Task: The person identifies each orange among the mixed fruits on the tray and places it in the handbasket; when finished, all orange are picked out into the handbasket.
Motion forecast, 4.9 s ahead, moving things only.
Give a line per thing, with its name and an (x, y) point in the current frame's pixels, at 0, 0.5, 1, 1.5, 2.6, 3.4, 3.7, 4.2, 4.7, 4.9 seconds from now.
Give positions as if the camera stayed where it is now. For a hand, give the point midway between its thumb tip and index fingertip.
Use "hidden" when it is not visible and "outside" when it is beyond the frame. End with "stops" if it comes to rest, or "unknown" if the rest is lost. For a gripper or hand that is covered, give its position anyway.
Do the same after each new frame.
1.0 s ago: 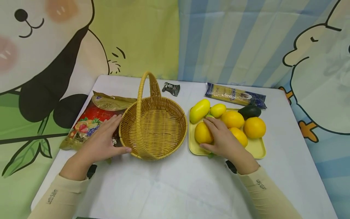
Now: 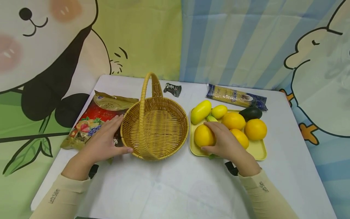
orange: (205, 136) (204, 132) (203, 129) (196, 123) (169, 116) (143, 122) (138, 124) (135, 127) (137, 130) (139, 128)
right hand: (202, 136) (202, 132) (201, 129) (193, 123) (164, 117) (140, 122) (134, 124) (132, 126) stops

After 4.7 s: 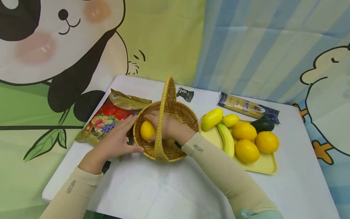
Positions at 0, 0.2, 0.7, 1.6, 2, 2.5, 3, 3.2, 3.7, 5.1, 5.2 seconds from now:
orange: (247, 151) (247, 151) (247, 151) (247, 151) (247, 151) (247, 151) (247, 151) (247, 151) (252, 149) (254, 151) (255, 151)
right hand: (144, 128) (145, 128) (163, 120) (213, 114) (234, 119) (247, 133) (247, 144) (246, 146) (245, 148) (247, 150) (247, 150)

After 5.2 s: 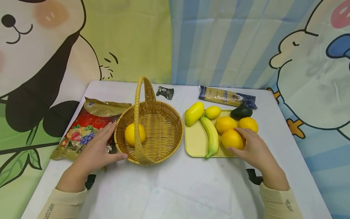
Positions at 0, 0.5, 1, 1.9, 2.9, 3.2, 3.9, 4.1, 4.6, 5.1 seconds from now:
orange: (232, 140) (234, 137) (232, 130) (216, 119) (182, 110) (170, 109) (150, 110) (146, 112) (141, 114) (140, 116)
right hand: (230, 139) (232, 136) (229, 129) (213, 118) (179, 110) (166, 109) (146, 110) (143, 112) (144, 118) (137, 115)

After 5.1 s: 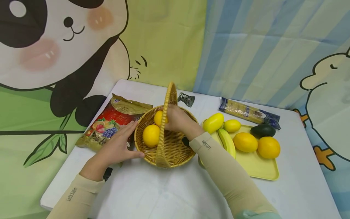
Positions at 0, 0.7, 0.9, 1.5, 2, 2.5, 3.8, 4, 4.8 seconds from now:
right hand: (158, 117) (159, 119) (159, 120) (163, 116) (177, 110) (208, 110) (260, 128) (265, 133) (270, 143)

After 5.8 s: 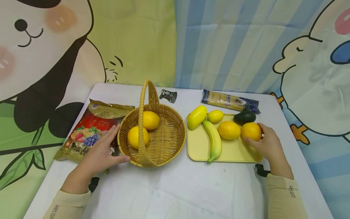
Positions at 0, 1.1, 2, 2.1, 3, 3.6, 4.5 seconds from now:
orange: (251, 133) (256, 133) (247, 120) (243, 118) (200, 105) (173, 107) (156, 127)
right hand: (251, 130) (256, 131) (246, 119) (243, 117) (199, 105) (171, 107) (153, 127)

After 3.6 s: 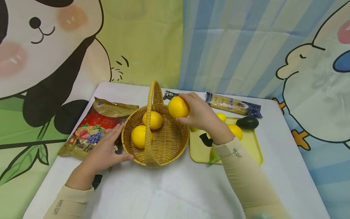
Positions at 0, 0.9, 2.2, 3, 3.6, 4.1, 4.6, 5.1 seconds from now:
orange: (179, 108) (160, 127) (159, 136) (164, 136) stops
right hand: (176, 108) (157, 126) (157, 138) (164, 123) (186, 108) (210, 105) (227, 113) (231, 123)

